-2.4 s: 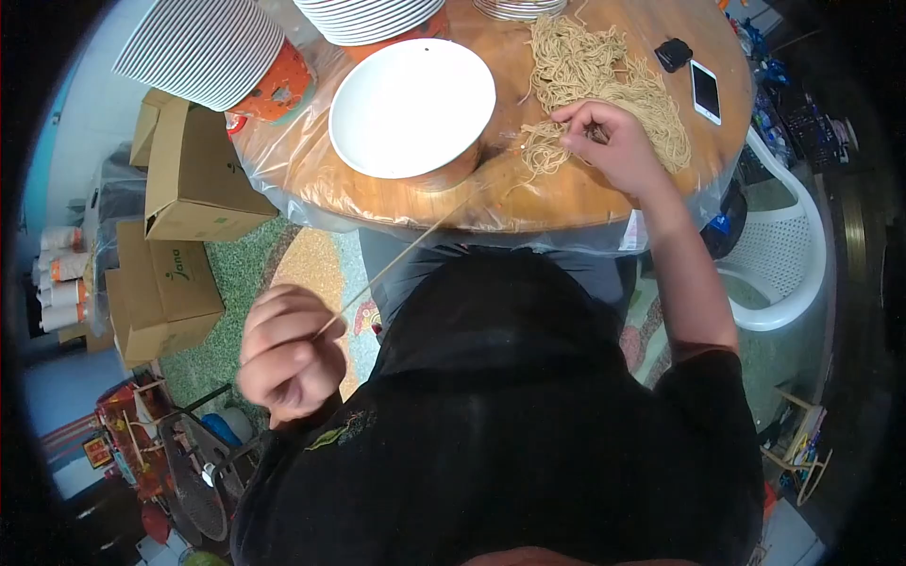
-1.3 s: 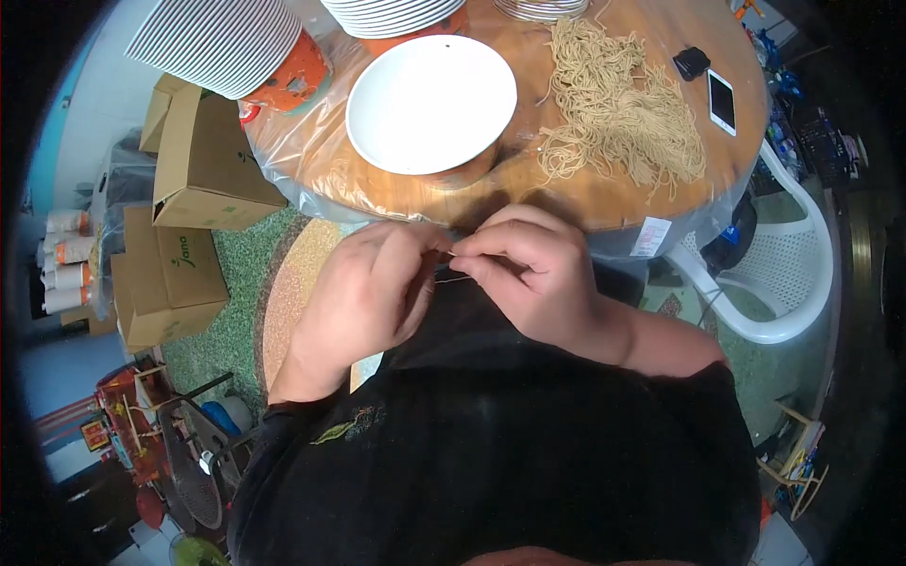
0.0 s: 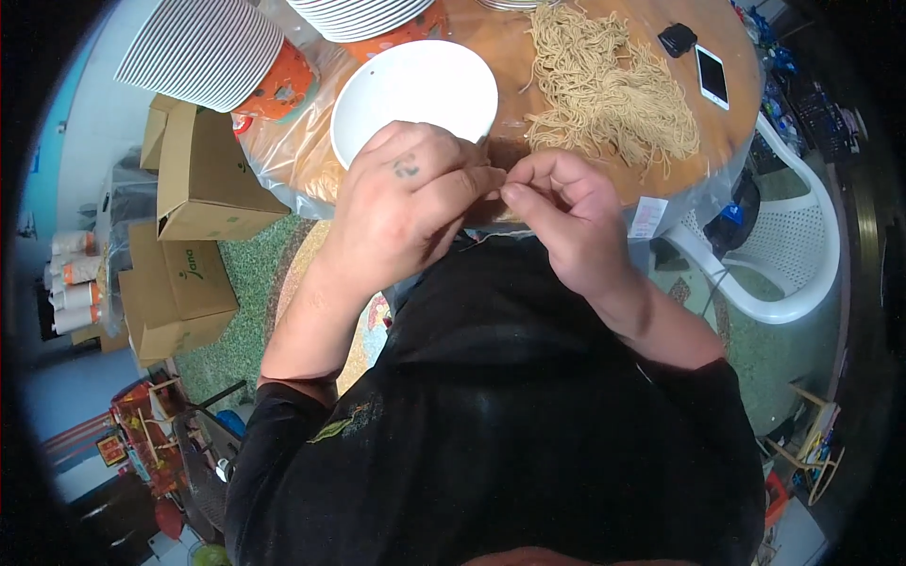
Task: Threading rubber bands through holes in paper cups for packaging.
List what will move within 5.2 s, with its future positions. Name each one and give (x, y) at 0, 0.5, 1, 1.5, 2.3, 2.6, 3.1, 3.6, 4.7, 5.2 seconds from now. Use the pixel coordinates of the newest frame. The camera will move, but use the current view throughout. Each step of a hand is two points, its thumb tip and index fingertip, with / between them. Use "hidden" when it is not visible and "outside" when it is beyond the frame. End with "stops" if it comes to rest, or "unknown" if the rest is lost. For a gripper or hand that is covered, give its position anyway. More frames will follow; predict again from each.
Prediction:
tan string: (498, 191) (515, 196) (498, 181) (495, 179) (501, 192) (489, 186) (487, 178) (488, 170) (481, 155) (478, 154)
left hand: (474, 201)/(490, 175) (444, 172)/(456, 131) (446, 165)/(463, 135) (451, 147)/(463, 140) (465, 186)/(463, 175) (472, 180)/(464, 170) (448, 140)/(463, 129) (445, 145)/(454, 138) (468, 153)/(456, 154) (469, 152)/(467, 139)
right hand: (502, 190)/(505, 188) (496, 195)/(505, 192) (481, 186)/(485, 177) (477, 180)/(486, 177) (478, 192)/(483, 190) (479, 192)/(484, 193) (470, 175)/(475, 177) (469, 168)/(474, 172) (470, 160)/(471, 163) (470, 164)/(472, 165)

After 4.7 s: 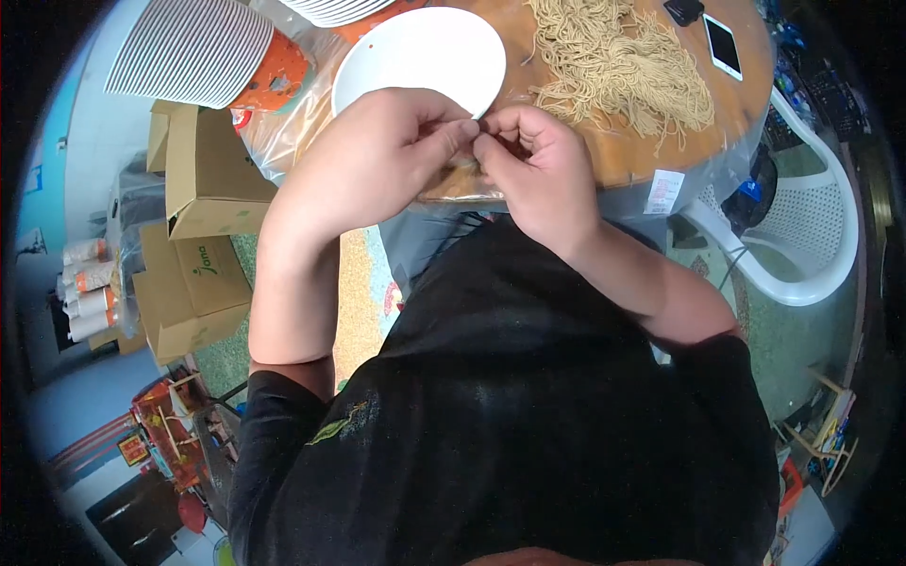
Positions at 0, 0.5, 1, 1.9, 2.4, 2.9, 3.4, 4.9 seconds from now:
tan string: (481, 130) (478, 129) (492, 154) (507, 71) (471, 106) (468, 107) (473, 113) (469, 102)
left hand: (467, 128)/(455, 131) (467, 127)/(465, 114) (448, 117)/(444, 112) (465, 117)/(459, 114) (465, 110)/(460, 112) (461, 112)/(458, 112) (473, 146)/(461, 112) (477, 109)/(467, 98)
right hand: (470, 136)/(472, 139) (471, 140)/(474, 141) (509, 167)/(516, 164) (478, 96)/(474, 46) (483, 131)/(486, 114) (478, 129)/(479, 115) (483, 108)/(478, 114) (485, 98)/(471, 86)

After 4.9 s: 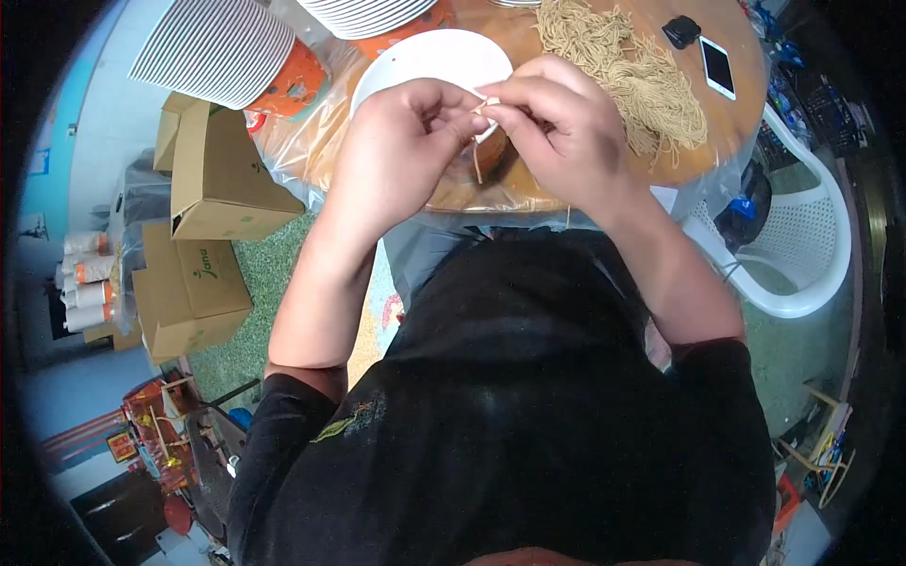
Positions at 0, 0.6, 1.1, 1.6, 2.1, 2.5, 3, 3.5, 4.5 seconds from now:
tan string: (481, 116) (483, 122) (488, 112) (486, 116) (494, 113) (488, 101) (476, 116) (484, 106) (489, 148)
left hand: (488, 122)/(479, 112) (477, 112)/(476, 112) (467, 100)/(470, 99) (481, 115)/(485, 95) (479, 109)/(479, 109) (481, 105)/(482, 102) (472, 99)/(473, 88) (471, 92)/(471, 83) (469, 102)/(458, 107)
right hand: (496, 113)/(485, 101) (484, 151)/(486, 145) (488, 132)/(491, 133) (491, 121)/(485, 123) (497, 117)/(501, 105) (491, 107)/(487, 92) (488, 117)/(482, 111) (488, 109)/(501, 97) (505, 164)/(537, 169)

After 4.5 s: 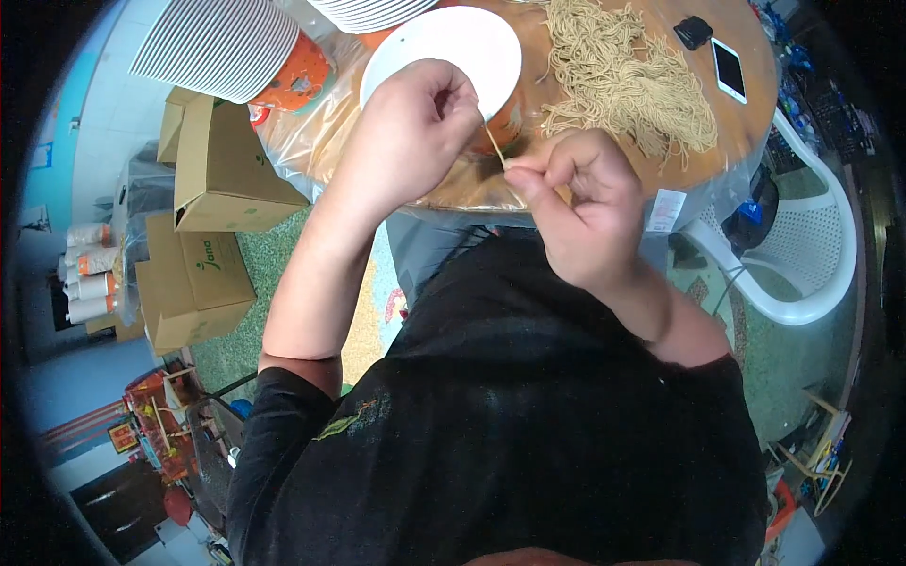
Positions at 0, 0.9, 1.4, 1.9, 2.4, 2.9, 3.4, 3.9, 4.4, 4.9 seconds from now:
orange paper bucket with white inside: (442, 71) (482, 70) (450, 95) (437, 88) (424, 94) (425, 85) (427, 87) (427, 87) (427, 87) (433, 83)
tan string: (497, 149) (488, 168) (515, 62) (549, 68) (532, 95) (530, 87) (528, 108) (496, 128) (473, 108) (515, 100)
left hand: (476, 101)/(466, 106) (471, 143)/(467, 136) (379, 125)/(371, 120) (456, 164)/(455, 141) (445, 176)/(429, 138) (490, 185)/(467, 123) (487, 190)/(515, 155) (478, 213)/(508, 175) (465, 155)/(474, 127) (469, 128)/(478, 122)
right hand: (513, 167)/(545, 173) (506, 196)/(533, 185) (644, 48)/(643, 34) (616, 63)/(598, 61) (602, 96)/(574, 74) (623, 94)/(600, 74) (584, 131)/(584, 109) (506, 214)/(512, 195) (592, 105)/(577, 106) (503, 148)/(509, 145)

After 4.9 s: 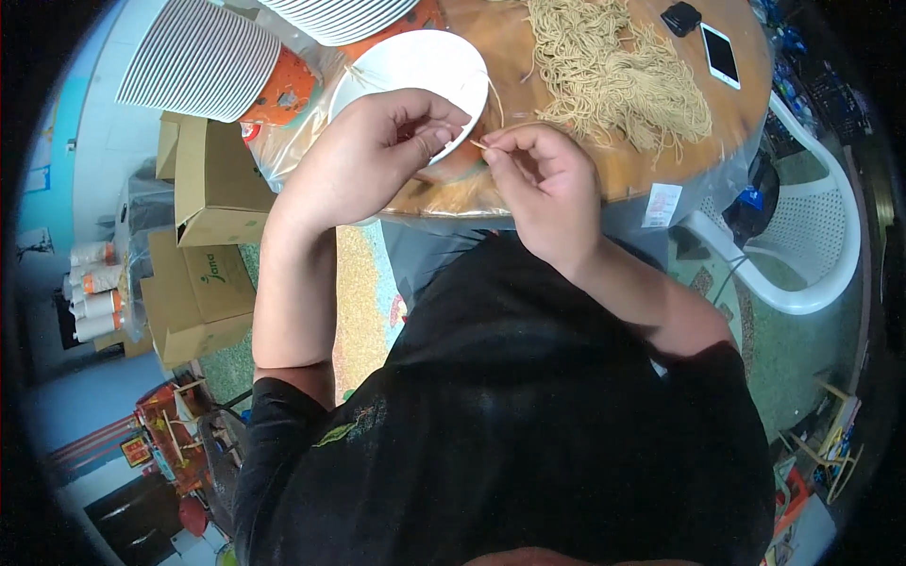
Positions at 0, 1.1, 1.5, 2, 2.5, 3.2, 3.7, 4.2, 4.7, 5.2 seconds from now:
orange paper bucket with white inside: (411, 92) (410, 95) (411, 92) (413, 87) (423, 87) (426, 82) (427, 80) (436, 75) (446, 76) (454, 72)
tan string: (497, 102) (492, 106) (501, 85) (474, 114) (481, 113) (493, 123) (500, 118) (503, 119) (498, 133) (506, 139)
left hand: (451, 135)/(461, 128) (452, 138)/(455, 138) (454, 124)/(449, 115) (463, 110)/(454, 114) (475, 117)/(469, 96) (485, 135)/(486, 119) (481, 121)/(479, 122) (488, 112)/(489, 117) (488, 98)/(488, 77) (489, 104)/(487, 75)
right hand: (488, 153)/(494, 149) (472, 157)/(482, 149) (511, 100)/(527, 83) (482, 125)/(480, 105) (489, 111)/(504, 111) (506, 125)/(529, 116) (514, 126)/(524, 125) (500, 141)/(521, 125) (514, 155)/(526, 151) (512, 153)/(517, 151)

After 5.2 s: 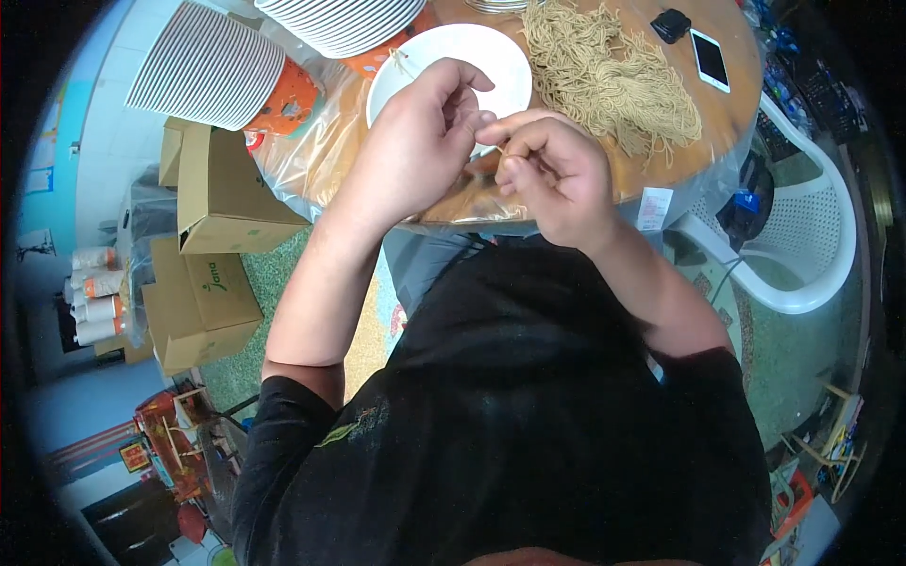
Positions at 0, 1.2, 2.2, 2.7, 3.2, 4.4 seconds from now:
orange paper bucket with white inside: (449, 85) (465, 97) (463, 101) stops
tan string: (498, 147) (538, 164) (531, 128) (533, 130) (532, 127) (531, 154)
left hand: (482, 114)/(480, 88) (515, 93)/(530, 61) (525, 136)/(524, 133) (527, 134)/(524, 127) (532, 138)/(523, 135) (522, 141)/(526, 146)
right hand: (503, 160)/(508, 158) (517, 124)/(506, 121) (543, 135)/(531, 129) (542, 138)/(540, 124) (546, 139)/(545, 129) (541, 158)/(547, 153)

